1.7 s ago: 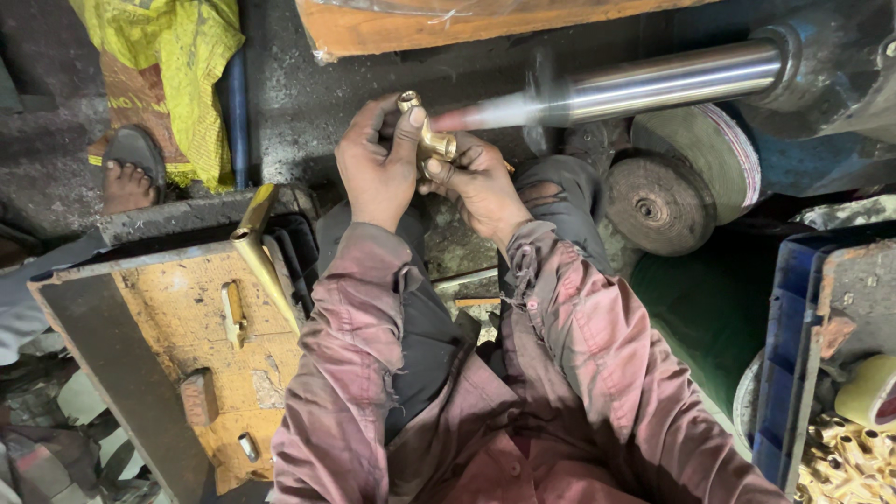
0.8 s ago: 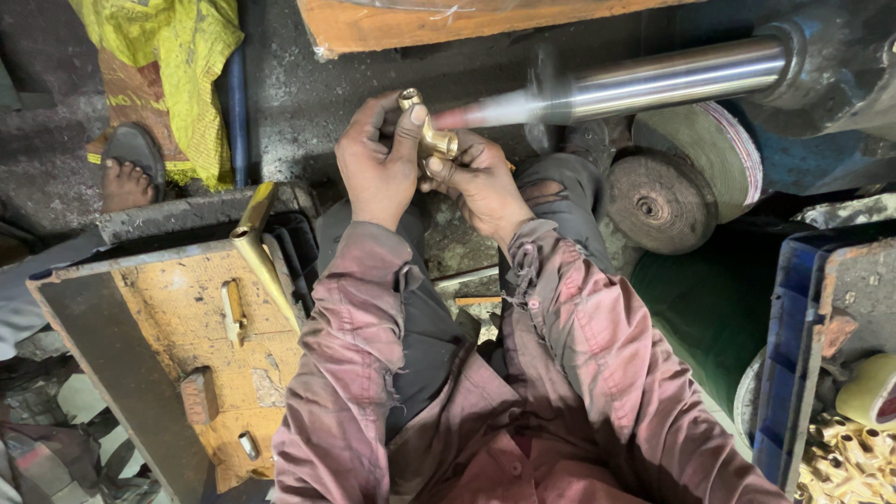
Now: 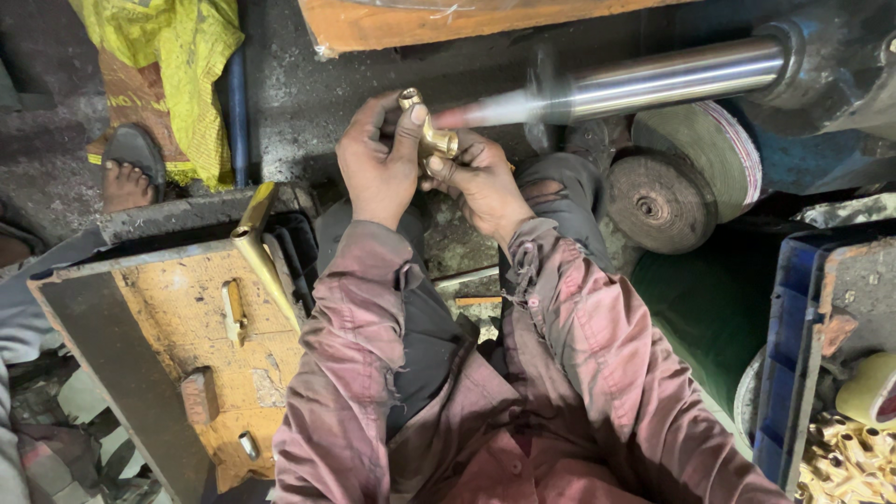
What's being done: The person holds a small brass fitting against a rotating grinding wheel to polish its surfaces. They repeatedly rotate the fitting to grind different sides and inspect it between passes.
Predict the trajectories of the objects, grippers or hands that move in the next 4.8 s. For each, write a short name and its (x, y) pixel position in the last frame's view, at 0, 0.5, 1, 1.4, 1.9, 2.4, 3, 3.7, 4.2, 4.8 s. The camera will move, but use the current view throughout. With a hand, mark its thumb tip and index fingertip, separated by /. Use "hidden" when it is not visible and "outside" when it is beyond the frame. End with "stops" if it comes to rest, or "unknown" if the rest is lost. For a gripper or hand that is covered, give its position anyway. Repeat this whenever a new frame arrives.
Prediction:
small brass fitting: (430, 136) (431, 208) (435, 341) (412, 357) (408, 329) (405, 330) (409, 325) (408, 328) (403, 326) (400, 325)
left hand: (419, 108)/(410, 99) (404, 198)/(405, 177) (401, 360)/(414, 318) (382, 381)/(390, 334) (397, 342)/(386, 302) (403, 333)/(390, 304) (398, 335)/(389, 300) (394, 332)/(389, 297) (418, 357)/(373, 288) (403, 351)/(372, 294)
right hand: (434, 162)/(428, 140) (436, 241)/(439, 195) (443, 344)/(450, 313) (425, 360)/(425, 338) (412, 343)/(417, 323) (416, 347)/(417, 329) (416, 340)/(416, 317) stops

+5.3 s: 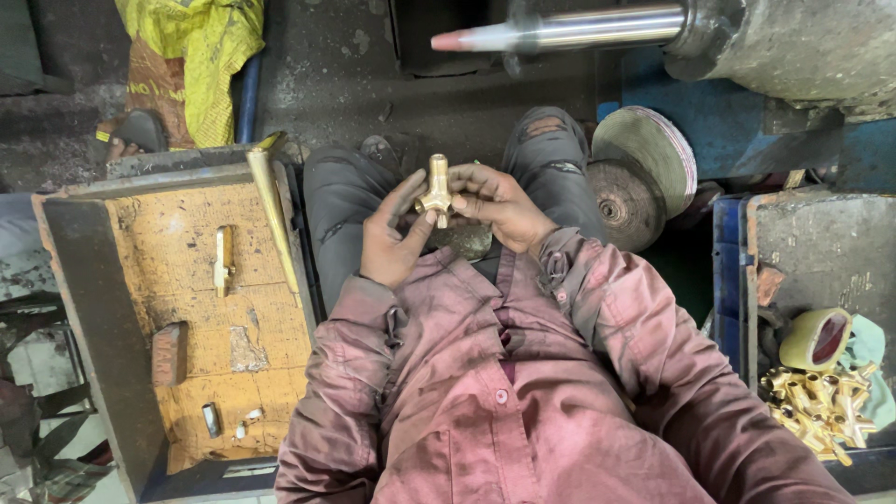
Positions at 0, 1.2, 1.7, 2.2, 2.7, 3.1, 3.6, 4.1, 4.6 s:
small brass fitting: (438, 195) (451, 198) (454, 202) (452, 205) (452, 209) (450, 212) (455, 197) (449, 211) (451, 204)
left hand: (432, 216)/(419, 174) (441, 211)/(430, 179) (442, 210)/(433, 176) (443, 209)/(433, 178) (437, 206)/(435, 183) (441, 209)/(435, 182) (439, 210)/(433, 181) stops
right hand: (457, 202)/(440, 178) (460, 204)/(455, 182) (461, 195)/(461, 182) (461, 197)/(457, 183) (464, 192)/(459, 184) (460, 197)/(455, 188) (474, 179)/(465, 174) (462, 194)/(457, 186) (473, 187)/(464, 182)

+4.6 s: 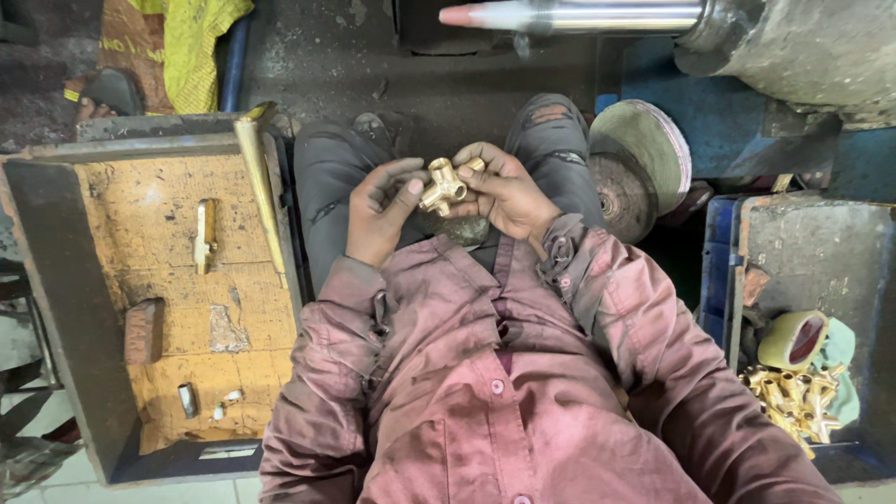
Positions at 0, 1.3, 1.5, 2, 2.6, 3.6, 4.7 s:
small brass fitting: (445, 186) (438, 177) (437, 177) (437, 177) (433, 173) (435, 171) (428, 40)
left hand: (421, 186)/(421, 164) (431, 190)/(424, 163) (429, 188)/(421, 157) (427, 187)/(419, 157) (413, 180)/(409, 158) (409, 171)/(421, 157) (397, 6)/(412, 29)
right hand: (468, 169)/(458, 163) (460, 177)/(445, 162) (458, 179)/(442, 162) (456, 180)/(440, 159) (454, 191)/(443, 155) (455, 183)/(443, 154) (451, 57)/(443, 45)

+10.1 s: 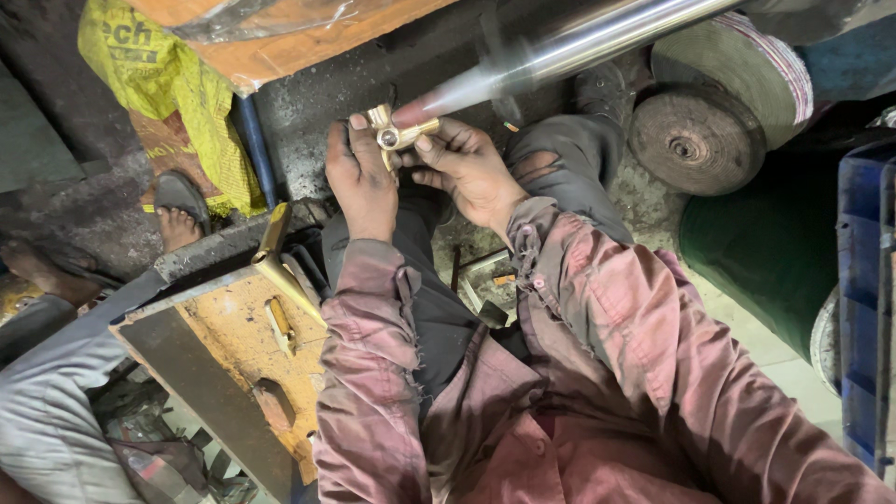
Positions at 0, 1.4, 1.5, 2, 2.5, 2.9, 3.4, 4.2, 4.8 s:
small brass fitting: (398, 136) (397, 135) (398, 135) (387, 162) (417, 337) (407, 373) (414, 364) (430, 355) (423, 349)
left hand: (355, 120)/(373, 132) (355, 121)/(372, 128) (355, 121)/(372, 130) (350, 142)/(367, 156) (374, 292)/(398, 309) (375, 325)/(396, 343) (397, 311)/(414, 331) (418, 305)/(442, 320) (407, 294)/(430, 309)
right hand: (423, 142)/(410, 131) (421, 142)/(410, 130) (422, 143)/(411, 131) (414, 171)/(402, 156) (452, 383)/(436, 333) (446, 408)/(429, 365) (437, 375)/(423, 331) (434, 361)/(424, 324) (435, 357)/(417, 320)

